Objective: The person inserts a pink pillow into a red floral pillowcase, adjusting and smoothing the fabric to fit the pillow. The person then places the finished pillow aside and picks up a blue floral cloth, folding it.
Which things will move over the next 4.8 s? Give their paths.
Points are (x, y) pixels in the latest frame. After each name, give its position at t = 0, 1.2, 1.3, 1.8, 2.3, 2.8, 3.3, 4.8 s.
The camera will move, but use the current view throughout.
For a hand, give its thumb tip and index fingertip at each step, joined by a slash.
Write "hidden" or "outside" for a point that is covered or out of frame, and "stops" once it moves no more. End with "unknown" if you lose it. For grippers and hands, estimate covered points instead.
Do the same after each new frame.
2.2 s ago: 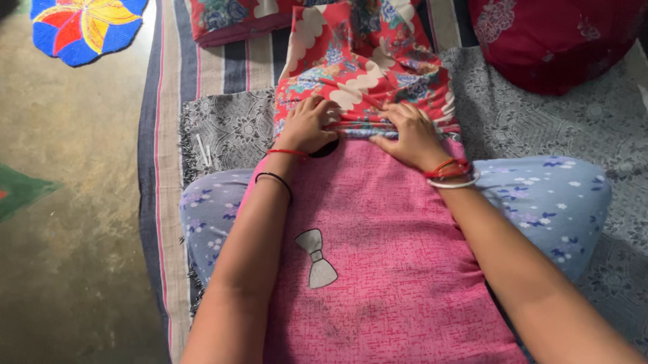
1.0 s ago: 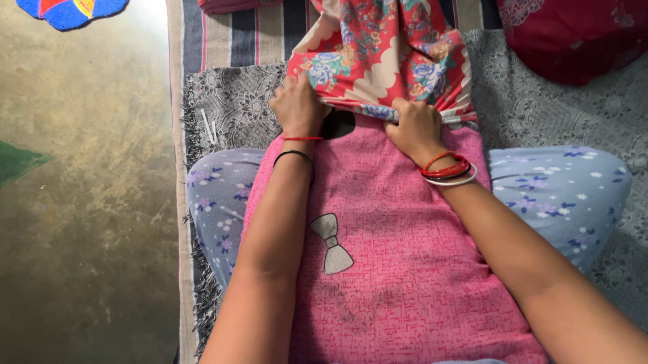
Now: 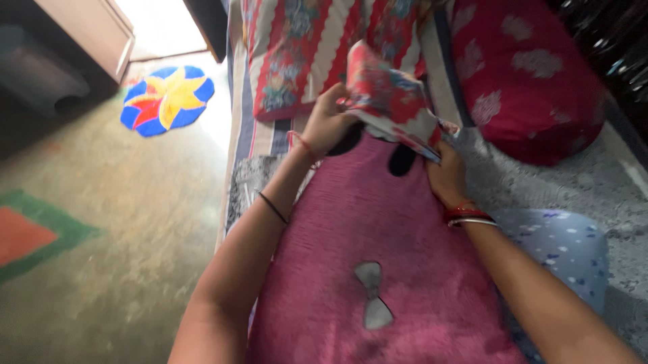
pink pillow with bow print: (375, 258) (443, 222) (445, 219) (457, 224) (446, 220) (433, 236) (418, 218) (430, 217)
red floral pillowcase: (393, 103) (512, 27) (509, 13) (537, 44) (551, 39) (518, 71) (499, 9) (498, 69)
left hand: (361, 110)/(358, 99) (506, 54)/(498, 57) (518, 44)/(506, 56) (544, 92)/(528, 76) (520, 79)/(523, 65) (548, 97)/(516, 105) (511, 86)/(494, 96) (486, 61)/(481, 62)
right hand: (426, 149)/(431, 152) (532, 74)/(543, 65) (538, 70)/(555, 52) (567, 92)/(563, 83) (535, 101)/(538, 100) (505, 55)/(527, 20) outside (526, 79)/(524, 80)

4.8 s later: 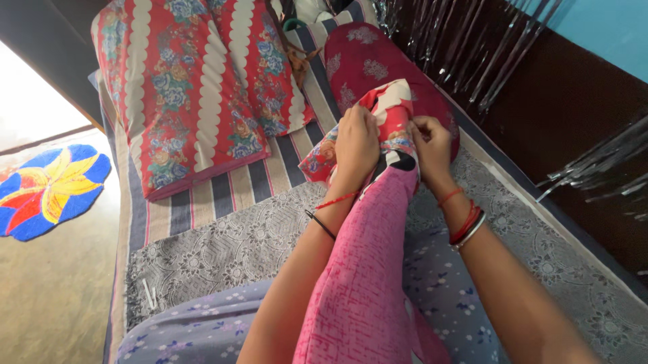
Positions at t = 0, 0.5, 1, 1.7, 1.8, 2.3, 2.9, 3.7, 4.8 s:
pink pillow with bow print: (364, 268) (361, 276) (354, 302) (349, 298) (347, 294) (351, 275) (344, 284) stops
red floral pillowcase: (385, 119) (390, 126) (382, 128) (355, 119) (354, 119) (357, 107) (377, 116) (366, 113) (365, 118)
left hand: (371, 116)/(367, 118) (380, 113)/(376, 125) (390, 139)/(369, 158) (368, 148)/(355, 148) (365, 146)/(356, 146) (359, 125)/(356, 122) (363, 136)/(358, 134) (363, 135)/(359, 147) (372, 143)/(357, 152)
right hand: (411, 122)/(410, 123) (428, 112)/(420, 128) (414, 158)/(405, 182) (397, 154)/(392, 152) (394, 150)/(389, 152) (409, 128)/(406, 132) (396, 143)/(392, 145) (402, 142)/(399, 146) (403, 125)/(391, 138)

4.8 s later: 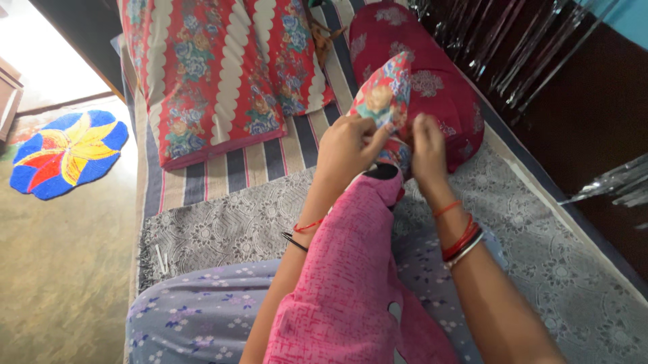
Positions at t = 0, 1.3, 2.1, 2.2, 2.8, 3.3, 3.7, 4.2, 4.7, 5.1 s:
pink pillow with bow print: (346, 271) (347, 267) (352, 267) (351, 266) (348, 264) (339, 268) (342, 265) (355, 252) (349, 246) (339, 251)
red floral pillowcase: (385, 103) (369, 110) (376, 113) (378, 116) (365, 119) (369, 126) (377, 112) (377, 109) (377, 112) (366, 130)
left hand: (389, 130)/(373, 138) (374, 125)/(344, 124) (350, 133)/(351, 113) (350, 136)/(355, 123) (326, 130)/(327, 128) (334, 122)/(324, 118) (381, 139)/(371, 136) (388, 142)/(373, 137) (366, 112)/(359, 113) (352, 101)/(349, 102)
right hand: (424, 114)/(409, 127) (378, 132)/(370, 131) (406, 141)/(398, 137) (401, 144)/(396, 141) (410, 134)/(405, 139) (399, 142)/(382, 145) (411, 110)/(402, 113) (372, 100)/(370, 102) (373, 70)/(358, 96) (371, 96)/(364, 104)

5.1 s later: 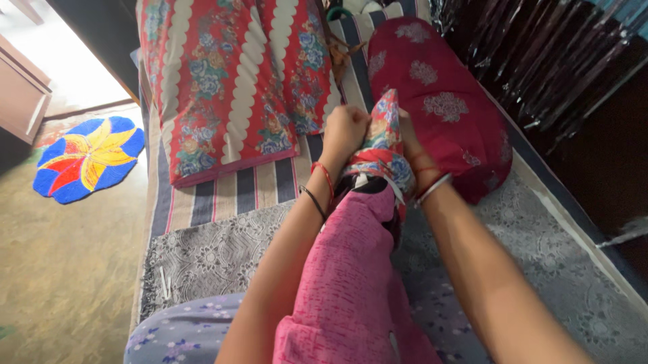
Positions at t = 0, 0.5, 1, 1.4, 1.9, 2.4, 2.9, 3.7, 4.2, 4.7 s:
pink pillow with bow print: (349, 275) (359, 266) (361, 266) (363, 269) (342, 283) (324, 315) (301, 352) outside outside (331, 360)
red floral pillowcase: (383, 147) (383, 139) (385, 143) (385, 140) (366, 152) (347, 141) (301, 192) (290, 214) (283, 212) (276, 209)
left hand: (369, 117)/(365, 118) (360, 116)/(351, 119) (358, 128)/(354, 130) (355, 130)/(349, 133) (350, 143)/(353, 147) (344, 178)/(330, 152) (269, 237)/(261, 203) (266, 257)/(248, 242) (301, 245)/(301, 226) (327, 213)/(325, 204)
right hand: (389, 110)/(381, 118) (387, 123)/(383, 122) (374, 147)/(370, 148) (381, 130)/(373, 134) (388, 161)/(374, 162) (377, 192)/(375, 175) (300, 240)/(301, 221) (286, 257)/(298, 241) (332, 239)/(330, 230) (348, 219)/(359, 207)

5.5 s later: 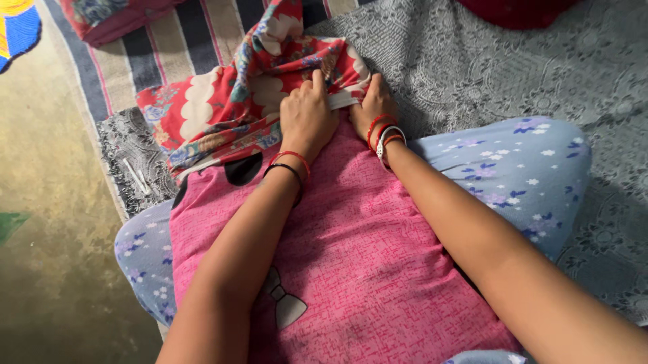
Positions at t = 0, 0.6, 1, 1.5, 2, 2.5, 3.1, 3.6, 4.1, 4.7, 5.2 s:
pink pillow with bow print: (354, 248) (357, 235) (407, 181) (369, 143) (372, 171) (382, 211) (385, 256) (387, 294) (396, 284) (405, 275) (418, 294)
red floral pillowcase: (253, 96) (255, 83) outside outside outside outside outside (248, 9) (277, 10) (268, 28) (332, 21)
left hand: (329, 100)/(318, 82) (305, 100)/(295, 81) outside (242, 13)/outside (204, 0)/outside (218, 16)/outside (246, 60)/(224, 16) (311, 118)/(297, 96) (244, 102)/(208, 30) (314, 105)/(295, 85) (324, 119)/(295, 80)
right hand: (354, 97)/(371, 82) (414, 68)/(394, 70) outside outside outside outside outside/(359, 24) (310, 8)/outside (322, 75)/(355, 83) (341, 35)/(349, 19) (388, 89)/(427, 95)

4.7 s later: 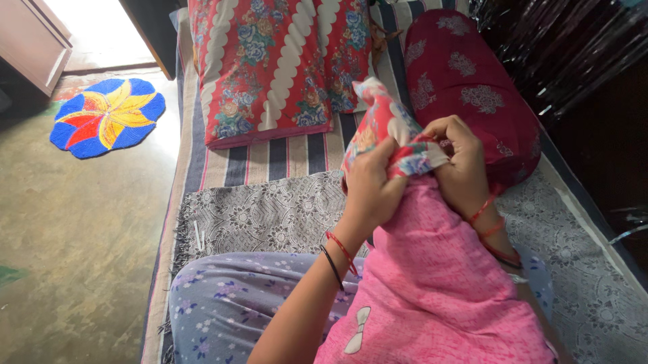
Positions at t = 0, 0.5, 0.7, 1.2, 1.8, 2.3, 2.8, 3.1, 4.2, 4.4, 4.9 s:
pink pillow with bow print: (440, 283) (448, 297) (448, 300) (444, 283) (445, 288) (454, 295) (452, 297) (452, 299) (442, 297) (445, 296) (455, 303)
red floral pillowcase: (390, 133) (421, 138) (430, 136) (450, 117) (446, 121) (424, 122) (438, 123) (433, 124) (428, 138) (429, 133) (427, 153)
left hand: (402, 171)/(394, 160) (409, 177)/(406, 154) (417, 164)/(418, 136) (436, 130)/(440, 109) (440, 161)/(432, 139) (425, 167)/(407, 143) (413, 165)/(408, 129) (405, 161)/(404, 149) (398, 184)/(405, 153) (402, 169)/(403, 153) (437, 197)/(418, 192)
right hand: (423, 144)/(427, 140) (435, 176)/(456, 181) (449, 150)/(464, 167) (442, 141)/(471, 148) (445, 148)/(454, 148) (432, 155)/(434, 129) (424, 168)/(443, 164) (422, 165)/(441, 159) (428, 194)/(447, 178) (428, 190)/(447, 176) (450, 171)/(457, 154)

